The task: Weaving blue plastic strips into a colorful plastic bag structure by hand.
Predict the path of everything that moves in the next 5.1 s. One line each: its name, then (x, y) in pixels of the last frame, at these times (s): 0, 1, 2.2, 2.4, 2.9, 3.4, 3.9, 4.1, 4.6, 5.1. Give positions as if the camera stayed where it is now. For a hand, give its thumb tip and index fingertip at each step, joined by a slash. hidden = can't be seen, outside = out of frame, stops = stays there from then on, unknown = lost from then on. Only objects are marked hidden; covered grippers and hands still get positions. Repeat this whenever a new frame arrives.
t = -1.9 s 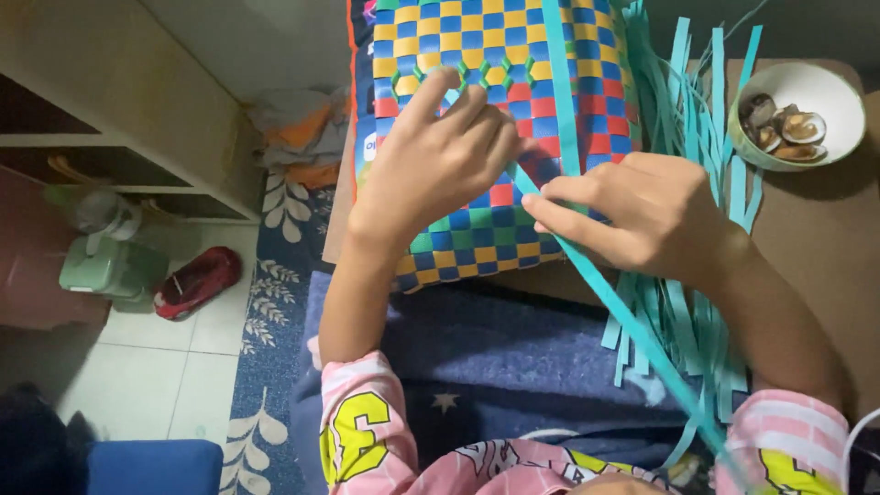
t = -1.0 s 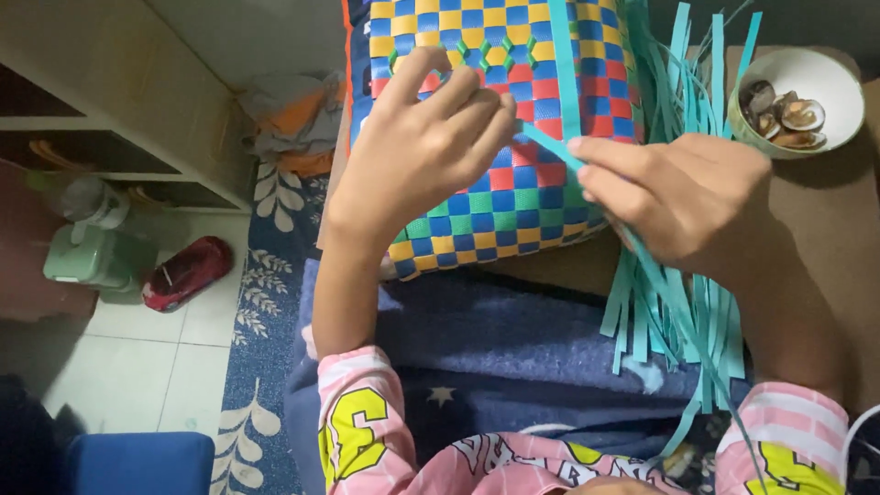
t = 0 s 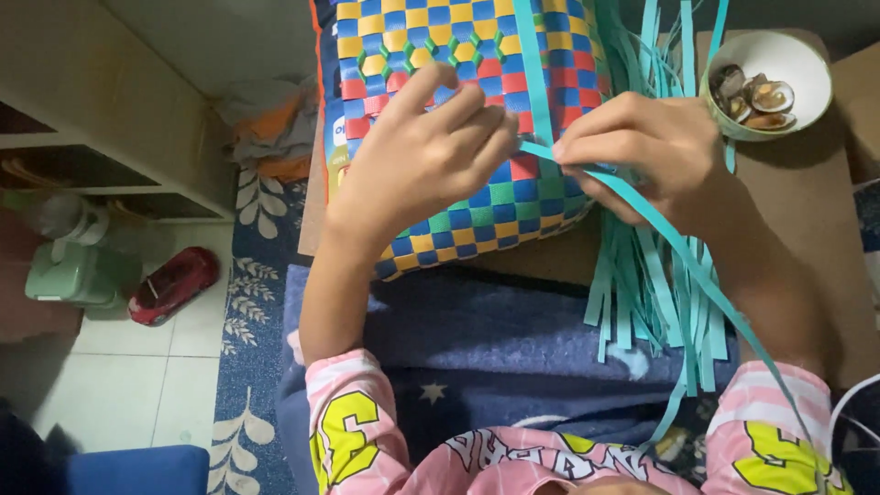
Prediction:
turquoise plastic strip: (663, 228) (586, 348) (564, 337) (565, 338) (560, 337) (596, 296) (588, 291) (580, 274) (571, 251) (559, 226)
left hand: (498, 111)/(502, 115) (483, 126)/(472, 117) (502, 128)/(473, 118) (504, 123)/(473, 119) (500, 123)/(471, 131) (505, 123)/(468, 136) (508, 124)/(468, 131) stops
right hand: (565, 166)/(559, 154) (556, 231)/(569, 241) (557, 213)/(555, 212) (563, 208)/(556, 209) (542, 211)/(555, 225) (570, 192)/(551, 182) (569, 197)/(550, 182) (573, 210)/(555, 206) (585, 213)/(563, 208) (574, 209)/(561, 212)

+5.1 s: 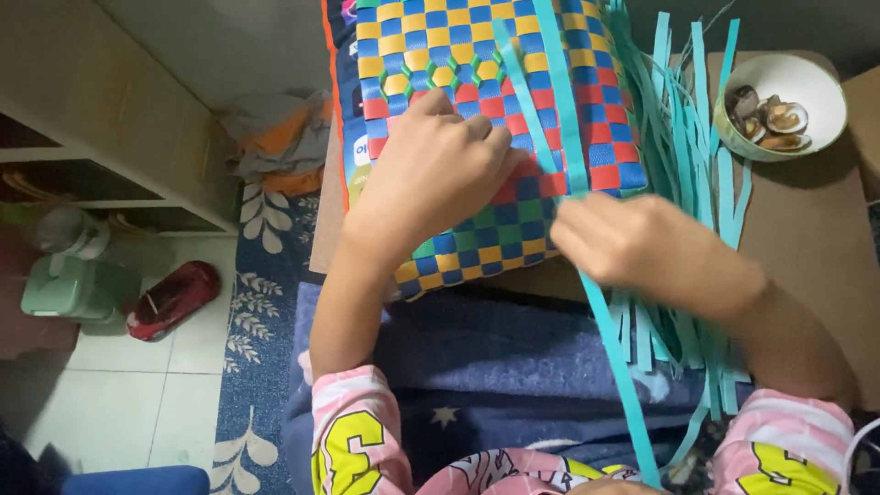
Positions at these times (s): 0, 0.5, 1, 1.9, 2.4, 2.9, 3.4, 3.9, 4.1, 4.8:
turquoise plastic strip: (575, 247) (558, 227) (548, 169) (529, 123) (528, 88) (514, 73) (494, 67) (511, 46) stops
colorful woven plastic bag: (496, 129) (497, 126) (493, 124) (494, 127) (498, 126) (497, 127) (497, 131) (492, 127) (491, 121) (613, 93)
left hand: (521, 146)/(483, 151) (529, 148)/(487, 152) (527, 145)/(488, 145) (526, 143)/(487, 146) (527, 144)/(490, 144) (527, 142)/(487, 149) (529, 146)/(491, 148) (524, 137)/(483, 155) (529, 135)/(492, 152) outside
right hand: (589, 231)/(577, 234) (575, 225)/(567, 232) (574, 222)/(566, 229) (584, 228)/(574, 233) (576, 242)/(556, 223) (580, 240)/(557, 227) (598, 235)/(564, 208) (617, 143)/(595, 138) (809, 80)/(801, 65) (815, 111)/(821, 106)

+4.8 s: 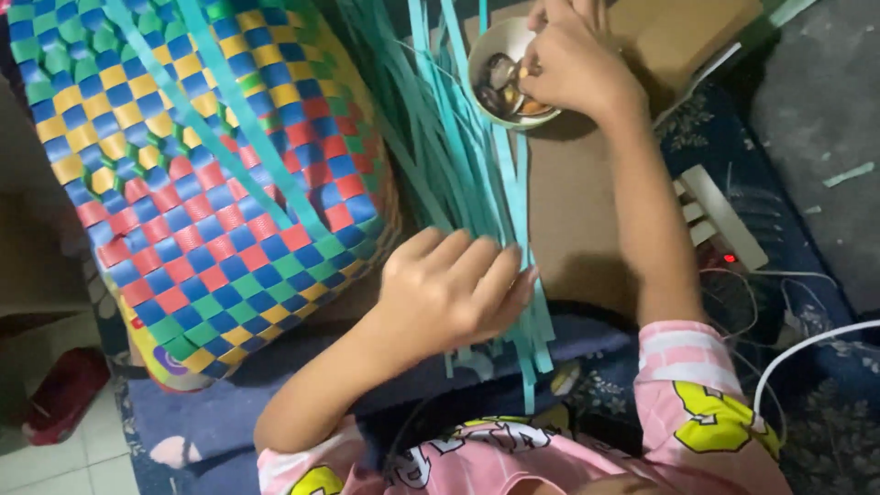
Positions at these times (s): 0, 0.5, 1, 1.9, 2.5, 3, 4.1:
clam shell: (512, 73) (502, 69) (488, 65) (488, 75) (489, 77) (490, 80) (509, 81)
left hand: (524, 253)/(502, 254) (526, 92)/(504, 102) (495, 84)/(501, 90) (491, 98)/(485, 105) (492, 97)/(484, 112) (493, 108)/(477, 117) (489, 89)/(494, 138)
right hand: (529, 80)/(533, 73) (530, 77)/(527, 65) (505, 71)/(503, 68) (500, 76)/(504, 78) (501, 82)/(505, 65) (504, 76)/(502, 63) (648, 379)/(615, 381)

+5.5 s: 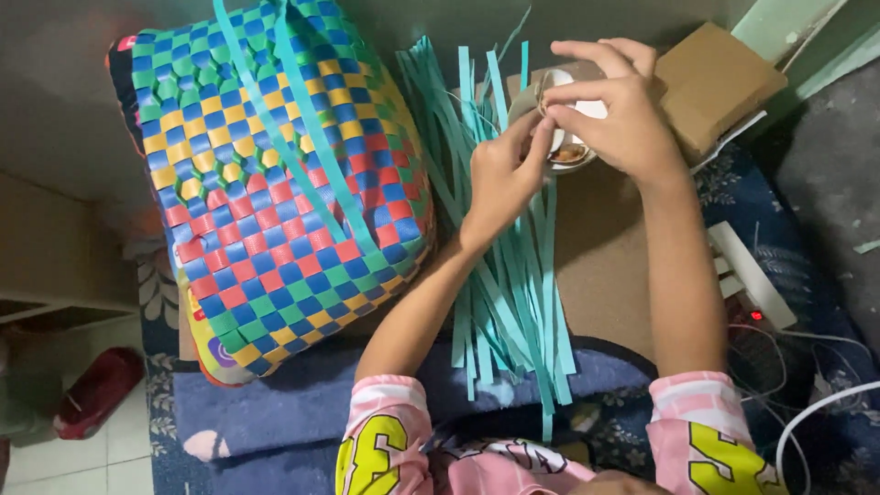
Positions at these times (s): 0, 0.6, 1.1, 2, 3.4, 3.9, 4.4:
clam shell: (532, 102) (540, 91) (533, 110) (539, 111) (541, 125) hidden hidden
left hand: (548, 127)/(547, 120) (539, 142)/(534, 110) (526, 129)/(536, 114) (545, 129)/(542, 112) (560, 126)/(556, 82) (553, 191)/(569, 165) outside
right hand: (553, 116)/(547, 103) (543, 121)/(542, 109) (540, 119)/(543, 117) (551, 112)/(549, 116) (672, 481)/(601, 470) outside outside

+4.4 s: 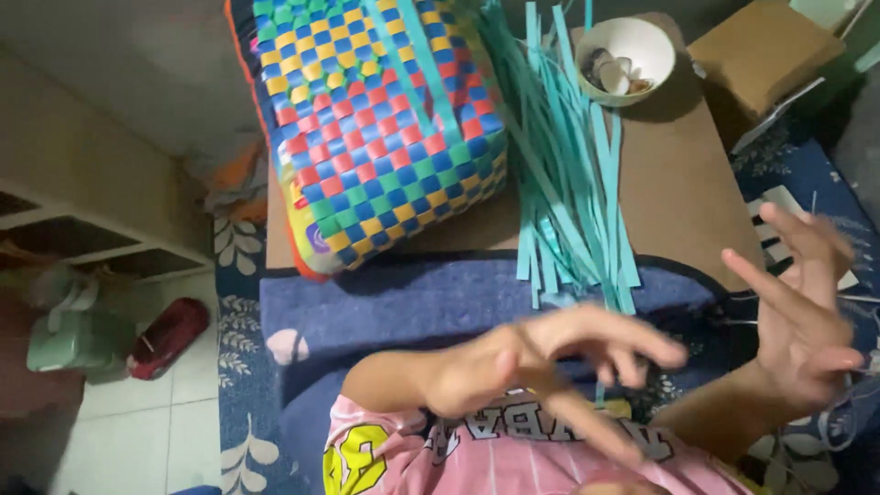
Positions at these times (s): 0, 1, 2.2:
left hand: (511, 338)/(641, 379) outside/(644, 455) (212, 173)/(192, 169)
right hand: (854, 356)/(718, 262) (563, 324)/(561, 285) (712, 162)/(723, 171)

